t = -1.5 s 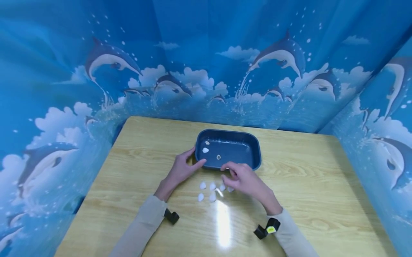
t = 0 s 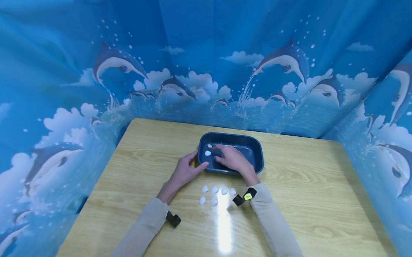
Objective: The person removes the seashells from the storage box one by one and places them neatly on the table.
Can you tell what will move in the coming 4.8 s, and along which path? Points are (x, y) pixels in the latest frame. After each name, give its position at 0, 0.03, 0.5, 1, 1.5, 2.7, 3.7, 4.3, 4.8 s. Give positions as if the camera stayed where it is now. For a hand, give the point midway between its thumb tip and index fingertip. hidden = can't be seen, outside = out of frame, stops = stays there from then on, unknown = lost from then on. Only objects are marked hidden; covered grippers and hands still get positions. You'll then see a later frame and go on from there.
white seashell: (208, 153) (208, 153) (208, 153) (213, 156) (214, 158) (213, 159) (213, 159) (215, 158) (218, 159)
right hand: (213, 154) (212, 154) (207, 154) (212, 156) (213, 158) (213, 159) (213, 159) (215, 159) (219, 160)

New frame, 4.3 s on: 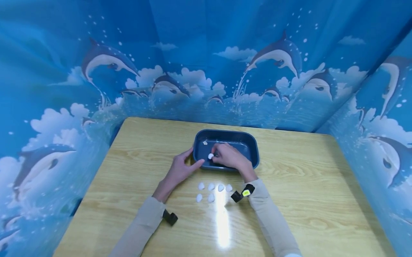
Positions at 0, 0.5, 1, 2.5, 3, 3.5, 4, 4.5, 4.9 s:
white seashell: (210, 156) (214, 156) (218, 163) (219, 192) (221, 198) stops
right hand: (211, 157) (214, 157) (219, 164) (220, 193) (221, 199) (219, 192) (223, 170) (224, 158) (217, 157)

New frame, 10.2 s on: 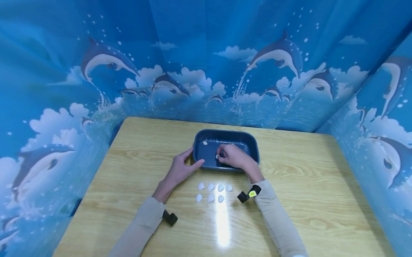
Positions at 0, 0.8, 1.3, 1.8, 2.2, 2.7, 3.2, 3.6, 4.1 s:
small seashell with dark center: (218, 156) (224, 157) (229, 164) (234, 170) (238, 180) (238, 187) stops
right hand: (216, 157) (223, 157) (228, 164) (233, 172) (238, 182) (238, 188) (239, 188) (239, 188) (232, 175)

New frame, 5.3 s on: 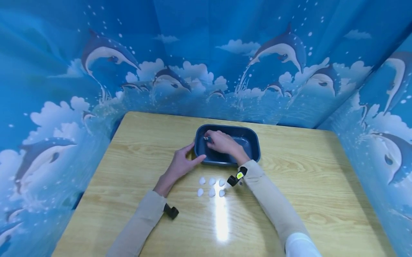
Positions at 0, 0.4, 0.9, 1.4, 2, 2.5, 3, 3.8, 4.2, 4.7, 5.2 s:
small cream seashell: (206, 138) (205, 139) (206, 147) (208, 148) (208, 150) (212, 149) (219, 149) (236, 164) (243, 176) (252, 176) (247, 184)
right hand: (205, 140) (204, 142) (205, 146) (207, 147) (208, 149) (212, 149) (220, 150) (236, 165) (244, 176) (254, 177) (248, 183)

